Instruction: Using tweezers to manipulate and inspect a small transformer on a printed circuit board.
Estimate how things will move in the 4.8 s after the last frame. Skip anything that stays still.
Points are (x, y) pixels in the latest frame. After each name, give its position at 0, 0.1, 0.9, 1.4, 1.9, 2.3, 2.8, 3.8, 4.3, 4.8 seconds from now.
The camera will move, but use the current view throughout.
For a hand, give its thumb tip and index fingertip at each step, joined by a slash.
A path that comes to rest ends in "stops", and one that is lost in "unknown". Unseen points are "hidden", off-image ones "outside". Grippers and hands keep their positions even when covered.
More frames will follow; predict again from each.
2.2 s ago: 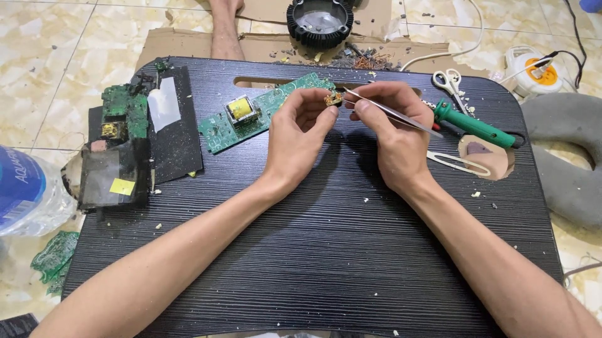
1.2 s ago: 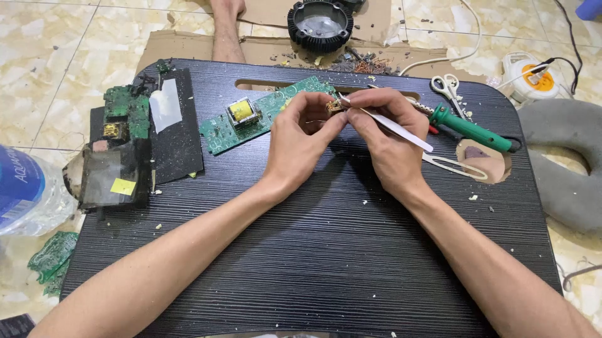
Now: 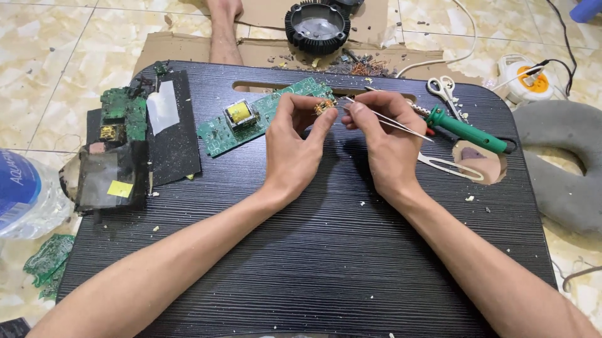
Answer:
small copper-wound transformer: (324, 107) (324, 109) (330, 106) (328, 103) (335, 106) (335, 107) stops
metal tweezers: (388, 120) (389, 123) (378, 126) (395, 125) (373, 125) stops
left hand: (335, 111)/(321, 105) (334, 112)/(319, 106) (344, 113)/(330, 100) (340, 109)/(326, 99) (349, 116)/(336, 99) (348, 115)/(336, 95) (348, 118)/(336, 100) stops
right hand: (354, 106)/(357, 100) (356, 105)/(359, 99) (341, 114)/(343, 106) (382, 89)/(356, 98) (334, 115)/(341, 105) (334, 117)/(341, 113) (333, 115)/(339, 113) (336, 117)/(342, 115) (332, 121)/(338, 120) (337, 118)/(339, 115)

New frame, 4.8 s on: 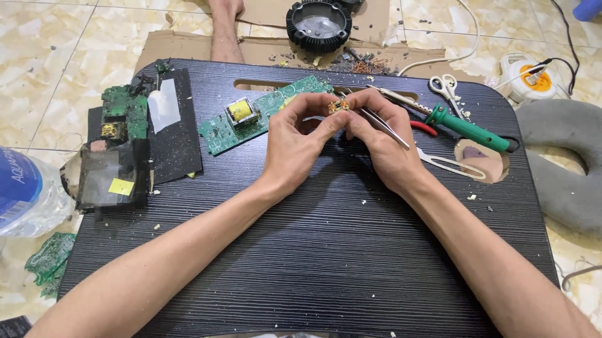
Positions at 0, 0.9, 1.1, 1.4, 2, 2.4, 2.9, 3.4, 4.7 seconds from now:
small copper-wound transformer: (339, 107) (340, 111) (341, 112) (343, 110) (341, 108) (335, 105) (342, 108) (351, 114) (346, 110)
metal tweezers: (376, 119) (380, 119) (380, 119) (379, 117) (377, 117) (387, 114) stops
left hand: (351, 114)/(340, 99) (355, 121)/(342, 102) (356, 121)/(343, 102) (355, 120)/(342, 101) (355, 116)/(343, 98) (346, 111)/(334, 94) (353, 119)/(335, 103) (357, 128)/(339, 116) (348, 117)/(346, 110)
right hand: (338, 115)/(340, 112) (341, 115)/(342, 111) (339, 116)/(341, 111) (340, 116)/(341, 111) (337, 117)/(342, 108) (349, 123)/(349, 95) (354, 119)/(346, 97) (359, 121)/(348, 103) (348, 117)/(342, 99)

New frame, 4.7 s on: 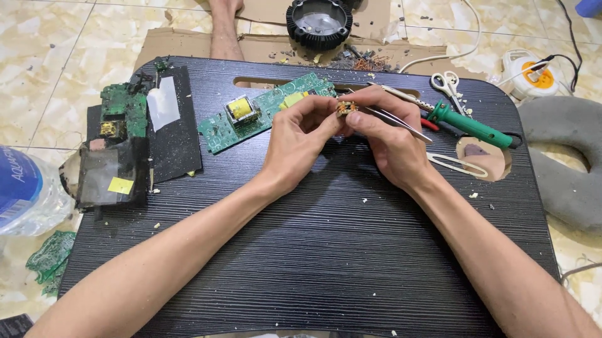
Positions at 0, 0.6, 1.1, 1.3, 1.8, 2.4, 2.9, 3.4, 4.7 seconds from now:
small copper-wound transformer: (346, 108) (346, 106) (347, 109) (347, 106) (347, 106) (346, 104) (344, 103) (345, 101) (332, 99)
left hand: (348, 115)/(346, 108) (345, 114)/(344, 109) (347, 115)/(346, 110) (350, 116)/(350, 108) (344, 113)/(347, 104) (335, 112)/(343, 107) (335, 106)/(343, 108) (337, 110)/(343, 104) (339, 108)/(333, 87)
right hand: (348, 115)/(342, 97) (350, 114)/(343, 98) (348, 118)/(344, 98) (350, 114)/(344, 95) (348, 112)/(343, 92) (345, 111)/(344, 93) (345, 108)/(343, 92) (345, 106)/(346, 87) (369, 99)/(370, 80)

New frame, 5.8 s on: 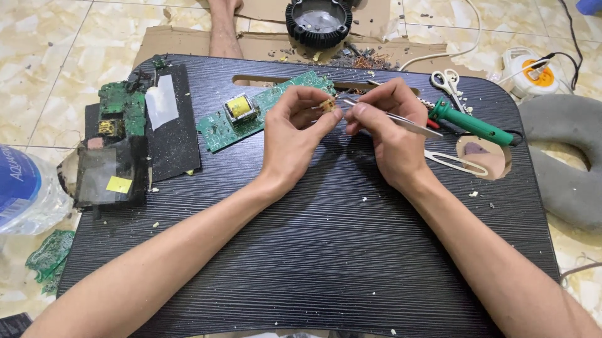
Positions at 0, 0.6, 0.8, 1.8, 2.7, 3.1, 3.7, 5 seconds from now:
small copper-wound transformer: (328, 105) (345, 104) (345, 105) (326, 103) (330, 108) stops
left hand: (341, 112)/(328, 97) (334, 117)/(304, 81) (340, 117)/(334, 95) (327, 110)/(327, 94) (332, 116)/(333, 101) stops
right hand: (358, 103)/(364, 99) (352, 101)/(356, 93) (355, 101)/(357, 91) (345, 110)/(352, 106) (349, 106)/(358, 109) stops

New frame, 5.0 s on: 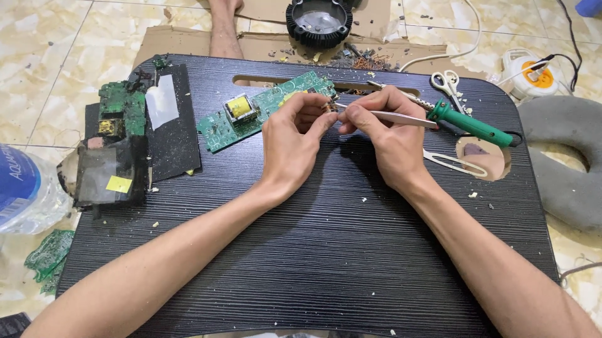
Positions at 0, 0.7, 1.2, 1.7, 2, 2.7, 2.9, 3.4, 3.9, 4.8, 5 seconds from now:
right hand: (349, 107)/(357, 112) (362, 107)/(369, 105) (357, 112)/(362, 103) (354, 112)/(358, 102) (350, 111)/(355, 100) (346, 113)/(354, 105) (345, 112)/(353, 105) (347, 110)/(353, 105) (349, 112)/(354, 107) (350, 109)/(357, 105) (354, 110)/(360, 108)

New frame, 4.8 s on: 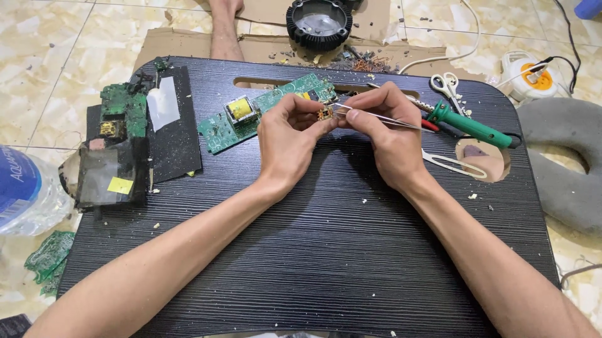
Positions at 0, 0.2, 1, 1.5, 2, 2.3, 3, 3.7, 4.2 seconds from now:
small copper-wound transformer: (325, 114) (326, 113) (326, 112) (329, 115) (329, 113) (330, 111) (339, 118) stops
metal tweezers: (385, 119) (388, 117) (389, 115) (390, 114) (393, 112) (395, 108) (388, 108) (389, 112) (388, 113)
left hand: (339, 121)/(322, 109) (341, 122)/(323, 109) (342, 124)/(326, 105) (343, 127)/(327, 107) (345, 125)/(327, 108) (347, 121)/(327, 106) (358, 130)/(341, 112) (358, 126)/(341, 107) (355, 125)/(338, 107)
right hand: (350, 110)/(356, 105) (354, 111)/(359, 109) (358, 109)/(361, 111) (364, 109)/(367, 112) (371, 108)/(373, 110) (377, 97)/(371, 97) (343, 105)/(352, 91) (352, 113)/(353, 97) (343, 122)/(350, 99)

